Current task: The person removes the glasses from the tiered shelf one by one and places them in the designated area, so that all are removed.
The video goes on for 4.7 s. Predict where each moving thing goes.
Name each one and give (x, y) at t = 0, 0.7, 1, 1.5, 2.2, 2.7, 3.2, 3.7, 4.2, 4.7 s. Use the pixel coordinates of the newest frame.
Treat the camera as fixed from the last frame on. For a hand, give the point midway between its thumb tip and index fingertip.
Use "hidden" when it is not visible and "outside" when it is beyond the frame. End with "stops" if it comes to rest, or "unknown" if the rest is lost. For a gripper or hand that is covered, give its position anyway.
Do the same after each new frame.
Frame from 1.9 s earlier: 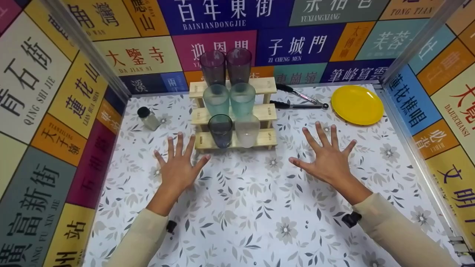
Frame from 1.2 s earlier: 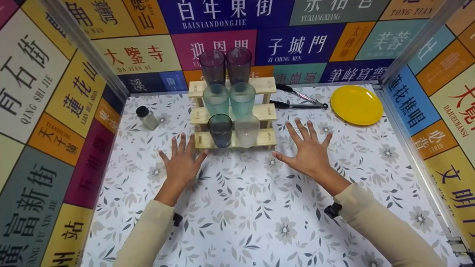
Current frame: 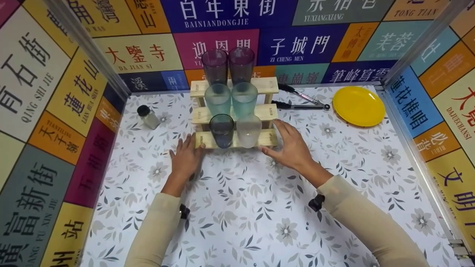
frosted clear glass: (249, 131) (249, 131) (249, 131) (249, 130) (249, 130) (258, 129) (275, 128) (293, 128) (301, 126) (301, 125)
right hand: (271, 131) (264, 127) (258, 126) (251, 124) (251, 124) (260, 122) (277, 120) (296, 119) (304, 118) (304, 115)

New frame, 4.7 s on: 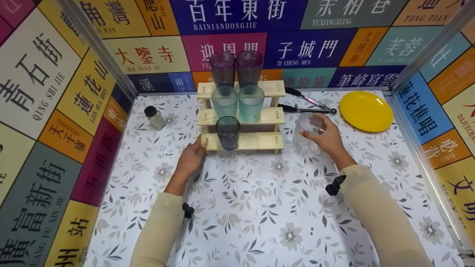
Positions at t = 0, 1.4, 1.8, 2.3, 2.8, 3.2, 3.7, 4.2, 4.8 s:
right hand: (311, 119) (318, 111) (302, 113) (279, 123) (255, 130) (242, 130) (233, 127) (230, 124) (229, 124)

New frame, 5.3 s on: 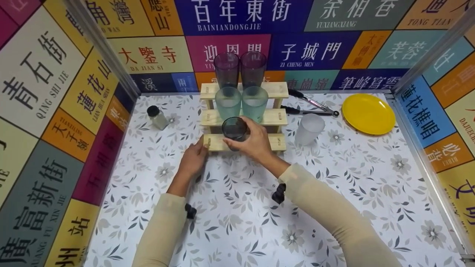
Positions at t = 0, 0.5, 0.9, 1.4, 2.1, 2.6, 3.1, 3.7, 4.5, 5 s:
dark gray glass: (235, 133) (243, 132) (253, 133) (268, 137) (292, 139) (312, 141) (330, 141) (338, 132) (334, 128) (333, 128)
right hand: (235, 125) (243, 124) (254, 126) (269, 130) (292, 133) (313, 134) (332, 133) (342, 123) (337, 118) (336, 118)

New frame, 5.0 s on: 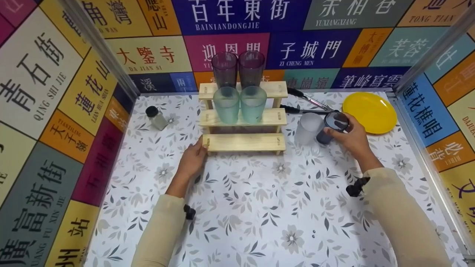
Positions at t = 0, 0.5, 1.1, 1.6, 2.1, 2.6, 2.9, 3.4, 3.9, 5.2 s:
right hand: (336, 118) (338, 116) (334, 107) (308, 103) (285, 102) (267, 101) (263, 99) (255, 96) (255, 93) (261, 92)

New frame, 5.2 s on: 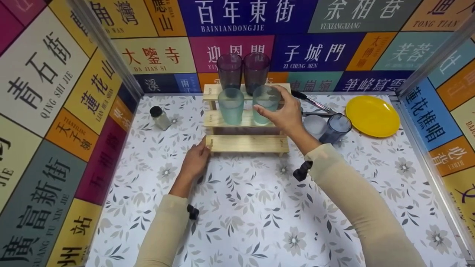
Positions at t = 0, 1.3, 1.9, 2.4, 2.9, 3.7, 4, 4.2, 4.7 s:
teal frosted glass: (265, 104) (311, 101) (334, 100) (355, 100) (371, 102) (369, 120) (364, 125) (362, 127) (359, 130)
right hand: (266, 93) (313, 91) (337, 89) (359, 87) (374, 91) (370, 110) (367, 115) (364, 118) (363, 120)

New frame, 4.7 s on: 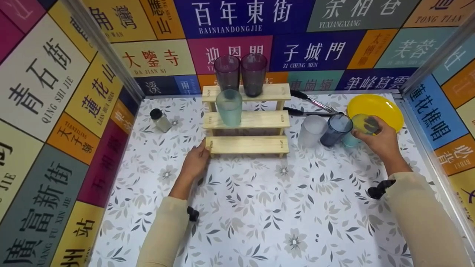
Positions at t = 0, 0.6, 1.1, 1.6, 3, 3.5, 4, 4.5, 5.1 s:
right hand: (364, 120) (364, 120) (367, 119) (370, 111) (303, 103) (275, 108) (254, 107) (239, 103) (232, 98)

